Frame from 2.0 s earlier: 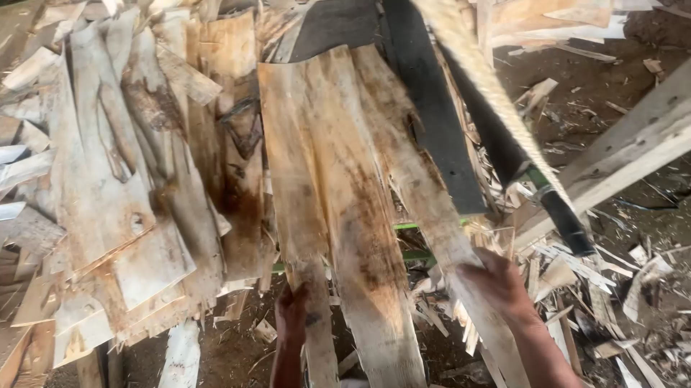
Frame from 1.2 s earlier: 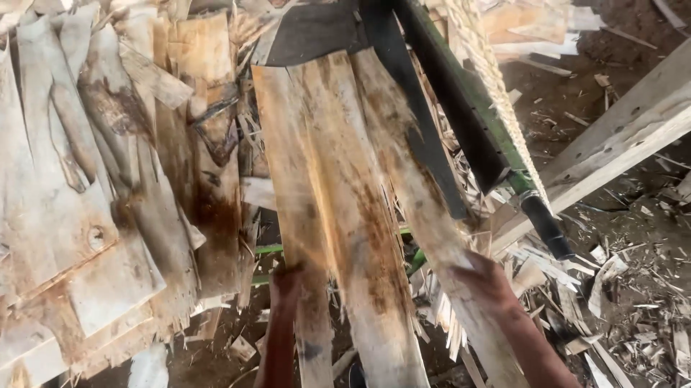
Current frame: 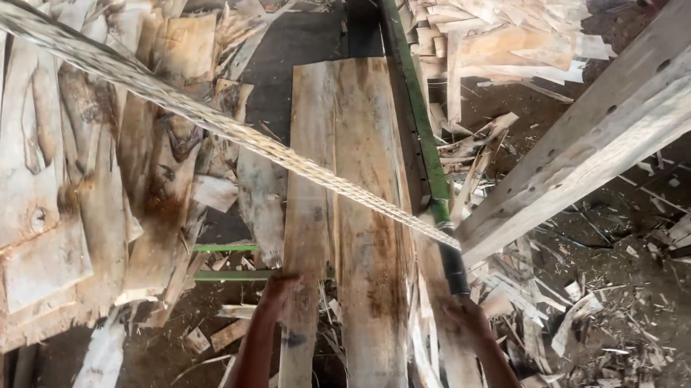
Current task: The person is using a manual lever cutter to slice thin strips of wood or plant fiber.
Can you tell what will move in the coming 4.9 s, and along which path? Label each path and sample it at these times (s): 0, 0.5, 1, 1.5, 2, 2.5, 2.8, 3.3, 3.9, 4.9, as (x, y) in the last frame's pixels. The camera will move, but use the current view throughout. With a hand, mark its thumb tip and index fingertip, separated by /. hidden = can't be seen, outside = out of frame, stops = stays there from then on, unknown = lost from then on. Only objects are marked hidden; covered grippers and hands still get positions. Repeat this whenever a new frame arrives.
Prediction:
wide wood veneer sheet: (362, 226) (355, 213) (337, 195) (339, 183) (362, 172) (357, 166) (350, 183) (354, 170) (356, 174) (276, 146)
green cutter lever with black handle: (423, 145) (417, 134) (411, 124) (399, 133) (425, 141) (420, 137) stops
narrow wood veneer strip: hidden hidden hidden hidden (406, 270) (406, 270) (413, 245) (430, 212) (452, 310) (465, 232)
left hand: (302, 277)/(298, 271) (360, 328)/(345, 324) (361, 285)/(360, 292) (362, 277)/(363, 279) (358, 267)/(351, 267) (353, 272)/(349, 273) (340, 286)/(338, 286) (339, 280)/(336, 278) (354, 305)/(343, 289) (493, 188)/(484, 183)
right hand: (447, 307)/(450, 304) (443, 273)/(445, 253) (431, 265)/(444, 237) (412, 293)/(424, 278) (434, 269)/(441, 272) (434, 256)/(427, 254) (412, 250)/(411, 250) (397, 290)/(407, 279) (447, 290)/(440, 289) (474, 242)/(469, 220)

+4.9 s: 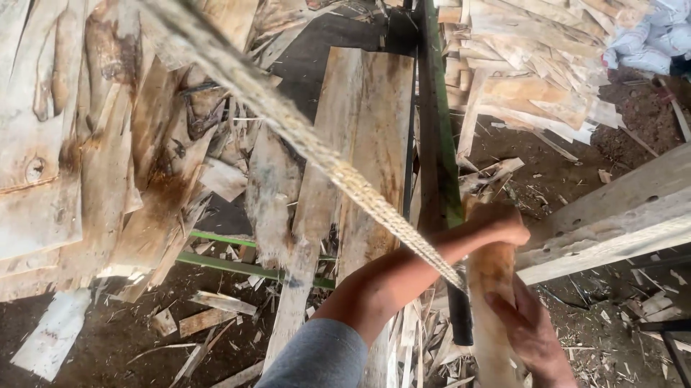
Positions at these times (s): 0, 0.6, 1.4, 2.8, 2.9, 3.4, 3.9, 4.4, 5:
wide wood veneer sheet: (362, 205) (362, 205) (353, 180) (369, 191) (372, 194) (343, 212) (329, 167) (265, 175) (256, 191)
narrow wood veneer strip: (492, 286) (476, 192) (200, 174) (196, 191) stops
left hand: (513, 239)/(503, 231) (529, 93)/(523, 75) (181, 211)/(156, 181) (320, 222)/(318, 220) (318, 217)/(318, 216) (285, 252)/(289, 248) (368, 227)/(365, 223) (321, 293)/(332, 299) (289, 283)/(287, 269)
right hand: (492, 293)/(487, 268) (495, 331)/(481, 317) (391, 326)/(406, 313) (388, 321)/(408, 313) (388, 324)/(405, 315) (373, 312)/(392, 291) (349, 236)/(334, 213) (320, 313)/(304, 301) (378, 308)/(384, 300)

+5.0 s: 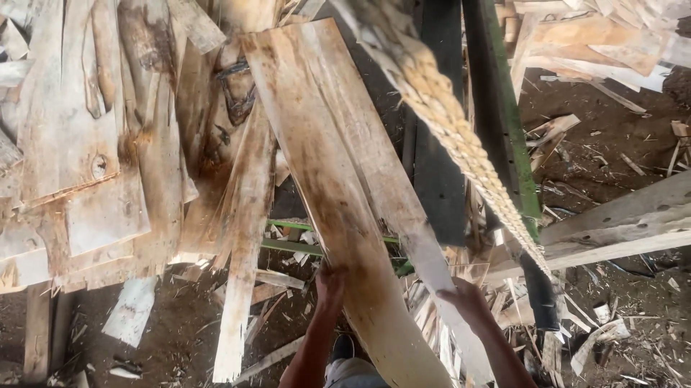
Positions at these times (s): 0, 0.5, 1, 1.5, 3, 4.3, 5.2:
wide wood veneer sheet: (329, 189) (351, 176) (364, 176) (379, 173) (407, 186) (427, 163) (425, 148)
green cutter lever with black handle: (513, 145) (513, 145) (513, 145) (513, 145) (508, 140) (502, 142) (482, 144)
left hand: (346, 271)/(342, 257) (341, 258)/(337, 246) (353, 264)/(340, 245) (363, 250)/(344, 224) (393, 290)/(376, 264) (412, 264)/(400, 252) (405, 220)/(402, 221)
right hand: (438, 292)/(442, 283) (460, 303)/(463, 301) (439, 301)/(445, 296) (469, 291)/(471, 294) (511, 282)/(516, 251) (502, 276)/(509, 260) (475, 283)/(483, 271)

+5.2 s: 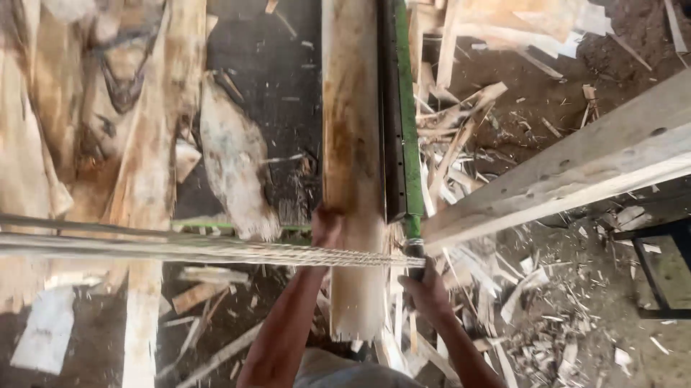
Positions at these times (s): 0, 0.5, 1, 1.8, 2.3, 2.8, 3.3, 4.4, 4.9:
wide wood veneer sheet: (352, 135) (355, 147) (352, 158) (367, 174) (354, 159) (352, 170) (347, 153) (346, 123) (346, 128)
green cutter lever with black handle: (407, 129) (429, 142) (429, 142) (429, 142) (429, 142) (423, 131) (415, 122) (401, 112) (408, 132)
left hand: (334, 214)/(334, 214) (327, 212)/(332, 216) (342, 224)/(338, 217) (337, 258)/(324, 241) (350, 300)/(334, 273) (340, 304)/(336, 280) (332, 266)/(322, 239) (337, 207)/(333, 187) (328, 217)/(322, 193)
right hand: (401, 278)/(411, 264) (444, 281)/(423, 268) (364, 326)/(390, 292) (379, 352)/(371, 351) (369, 345)/(364, 318) (437, 274)/(433, 255) (420, 268)/(433, 229) (406, 251)/(409, 237) (410, 267)/(424, 250)

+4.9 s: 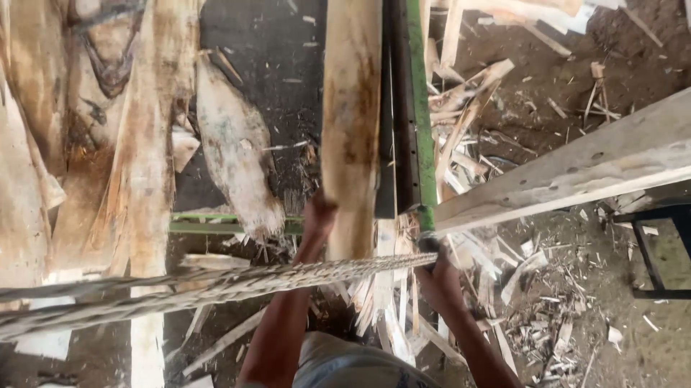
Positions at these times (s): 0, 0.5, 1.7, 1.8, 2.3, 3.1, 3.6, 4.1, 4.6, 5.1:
wide wood veneer sheet: (351, 113) (319, 158) (311, 174) (323, 163) (361, 216) (340, 221) (312, 223) (356, 216) (317, 196) (201, 221)
green cutter lever with black handle: (419, 119) (435, 134) (454, 149) stops
left hand: (332, 208)/(325, 183) (282, 286)/(285, 267) (270, 302)/(271, 282) (282, 294)/(259, 264) (327, 181)/(326, 180) (310, 199)/(306, 186) (257, 200)/(257, 189) (335, 217)/(331, 196) (327, 244)/(325, 233) (185, 234)/(189, 227)
right hand: (420, 262)/(433, 244) (451, 266)/(442, 250) (302, 288)/(341, 255) (322, 274)/(334, 267) (374, 361)/(386, 324) outside/(440, 379) (455, 334)/(458, 331) (470, 374)/(475, 371) (465, 363)/(468, 364) (475, 311)/(474, 306)

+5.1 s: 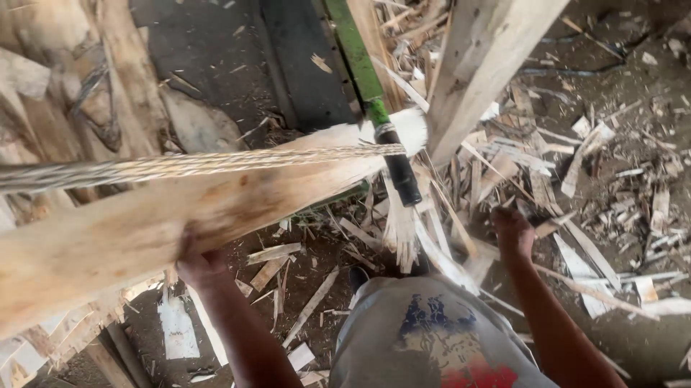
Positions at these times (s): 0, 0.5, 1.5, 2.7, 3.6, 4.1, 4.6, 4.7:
wide wood veneer sheet: (194, 216) (170, 238) (187, 159) (174, 211) (4, 349) outside hidden hidden
green cutter lever with black handle: (356, 59) (356, 59) (305, 43) (287, 61) hidden hidden (242, 114) (242, 114)
left hand: (186, 229)/(188, 223) (166, 253)/(173, 245) (218, 158)/(216, 160) (253, 210)/(244, 205) (148, 328)/(154, 309) outside (213, 300)/(215, 289) (243, 278)/(246, 268)
right hand: (494, 214)/(493, 210) (457, 206)/(454, 203) (389, 177)/(393, 148) (405, 150)/(408, 159) unknown

